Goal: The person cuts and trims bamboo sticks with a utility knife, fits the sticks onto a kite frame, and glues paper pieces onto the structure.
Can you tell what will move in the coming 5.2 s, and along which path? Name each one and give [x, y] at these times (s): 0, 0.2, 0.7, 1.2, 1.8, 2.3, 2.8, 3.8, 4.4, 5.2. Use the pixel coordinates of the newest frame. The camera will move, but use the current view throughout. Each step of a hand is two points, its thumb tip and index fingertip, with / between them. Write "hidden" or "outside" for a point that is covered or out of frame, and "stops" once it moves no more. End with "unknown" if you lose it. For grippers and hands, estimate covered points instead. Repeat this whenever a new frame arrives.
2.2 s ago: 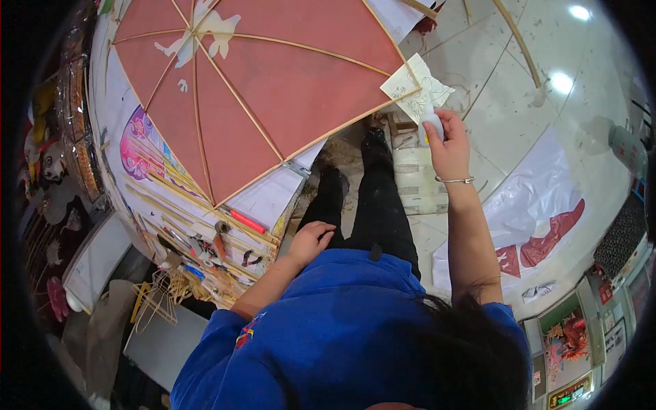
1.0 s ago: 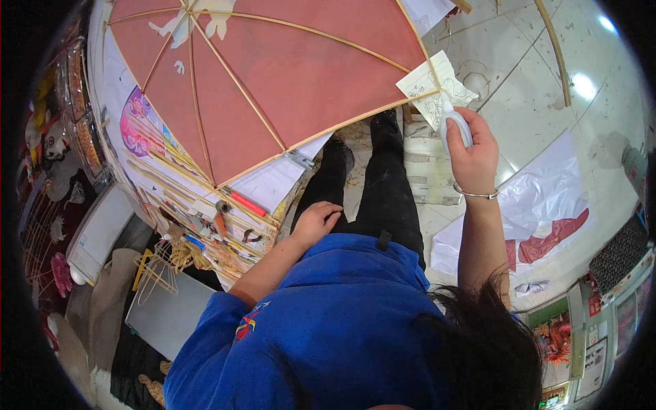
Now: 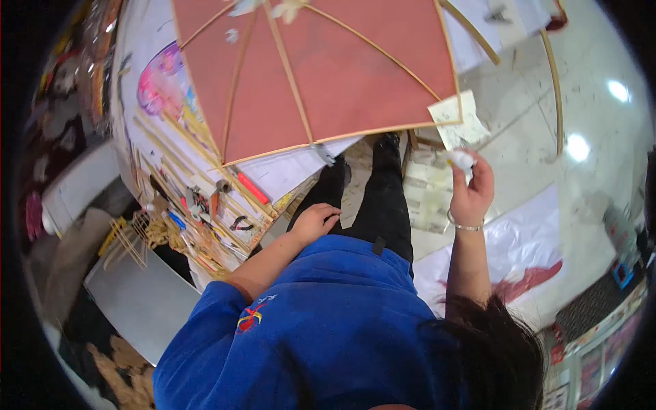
small white glue bottle: [460, 160] [385, 193] [218, 253] [189, 215] [190, 210] stops
left hand: [337, 219]/[339, 213] [334, 225]/[335, 212] [228, 253]/[219, 244] [192, 217]/[189, 214] [194, 209]/[185, 208] [194, 208]/[186, 207] [217, 187]/[215, 183] [211, 173]/[212, 174] [219, 239]/[221, 238] [231, 243]/[234, 240]
right hand: [454, 167]/[465, 154] [389, 197]/[387, 184] [224, 269]/[209, 260] [147, 363]/[149, 360] [163, 369]/[159, 370] [169, 390]/[162, 387] [163, 391]/[154, 387] [97, 350]/[86, 342] [261, 211]/[258, 203] [242, 214]/[250, 207]

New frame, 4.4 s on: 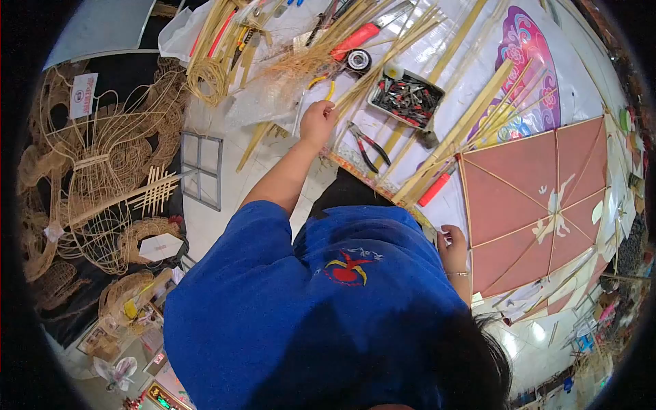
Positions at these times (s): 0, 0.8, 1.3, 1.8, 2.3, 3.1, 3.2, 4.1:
thin bamboo stick: hidden [441, 95] [448, 108] [522, 163] [527, 145] [501, 151] [498, 149] [501, 145]
left hand: [337, 112]/[334, 111] [362, 161]/[361, 158] [361, 156]/[362, 154] outside unknown
right hand: [439, 234]/[444, 228] [393, 162]/[400, 170] [399, 171]/[402, 173] [452, 182]/[453, 181] [483, 158]/[483, 157] [489, 152]/[488, 152] [488, 150]/[488, 151] [482, 146]/[481, 150]

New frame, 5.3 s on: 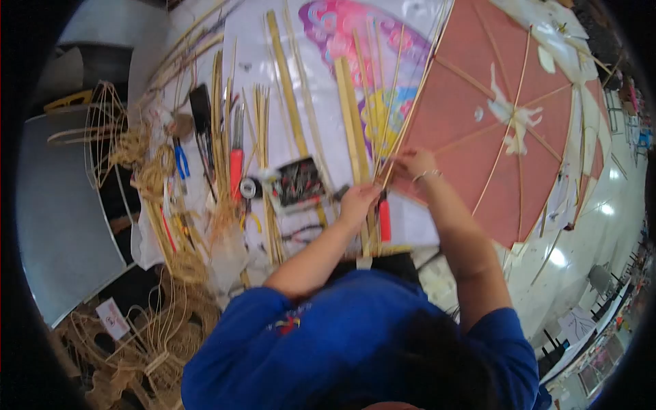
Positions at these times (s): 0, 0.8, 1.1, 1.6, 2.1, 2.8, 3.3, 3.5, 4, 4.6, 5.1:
thin bamboo stick: [420, 92] [174, 311] [208, 354] [294, 376] [319, 375] [328, 342] [354, 225] [357, 220] [358, 222] [356, 232] [342, 293]
red-handled utility knife: [384, 215] [383, 210] [388, 235] [338, 357] [345, 372] [343, 336] [390, 272] [356, 274] [359, 263] [360, 260] [367, 271]
left hand: [376, 188]/[377, 189] [256, 290]/[261, 279] [239, 337]/[238, 327] [312, 393]/[308, 381] [319, 383]/[324, 373] [329, 366]/[337, 357] [339, 288]/[347, 284] [344, 275]/[350, 272] [346, 268]/[352, 265] [344, 282]/[347, 278] [334, 318]/[336, 314]
right hand: [391, 159]/[394, 158] [379, 222]/[389, 215] [384, 245]/[389, 240] [318, 367]/[316, 362] [322, 378]/[320, 368] [323, 341]/[325, 336] [388, 278]/[383, 259] [368, 283]/[359, 275] [368, 268]/[356, 265] [368, 266]/[357, 264] [363, 273]/[360, 265]

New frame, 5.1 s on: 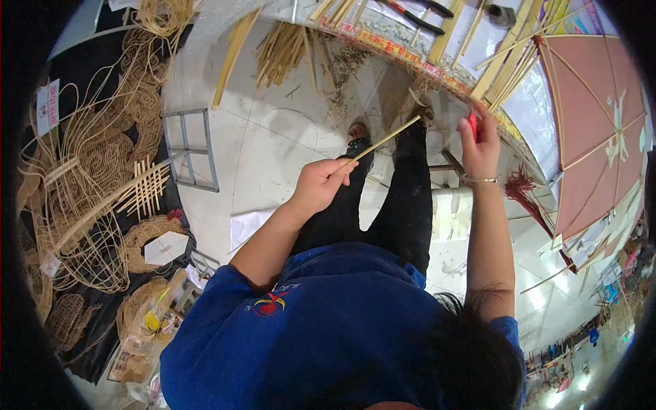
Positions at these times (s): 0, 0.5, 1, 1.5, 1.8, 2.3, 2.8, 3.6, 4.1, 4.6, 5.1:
thin bamboo stick: [395, 133] [189, 269] [157, 293] [501, 52] [491, 59] [508, 46] [521, 47] hidden hidden hidden [108, 389]
red-handled utility knife: [472, 120] [512, 245] hidden [480, 134] [472, 99] [467, 100] [498, 127] hidden hidden hidden hidden
left hand: [348, 170]/[355, 166] [268, 260]/[267, 243] [204, 298]/[198, 273] [395, 139]/[400, 144] [396, 133]/[400, 137] [435, 104]/[433, 114] [431, 131]/[425, 141] unknown
right hand: [462, 119]/[465, 104] [451, 242]/[454, 215] [614, 314]/[638, 281] [476, 142]/[478, 128] [472, 111]/[475, 92] [470, 115]/[466, 93] [493, 127]/[492, 116] unknown

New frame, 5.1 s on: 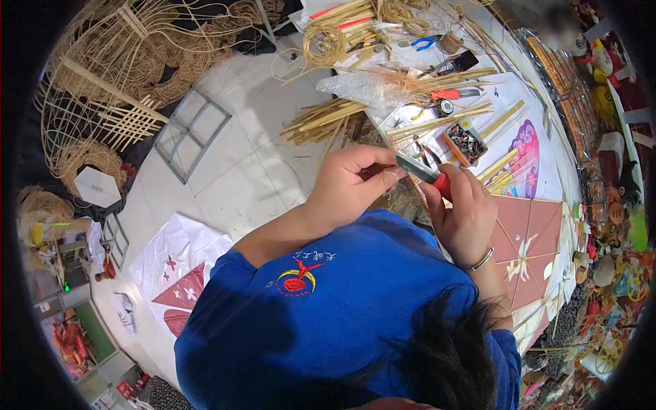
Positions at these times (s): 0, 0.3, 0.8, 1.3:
thin bamboo stick: [398, 168] [401, 169] [410, 164] [419, 161]
red-handled utility knife: [435, 179] [437, 183] [452, 173] [467, 164]
right hand: [422, 188]/[445, 169] [424, 192]/[448, 171] [485, 173]/[496, 165] [444, 172]/[440, 152]

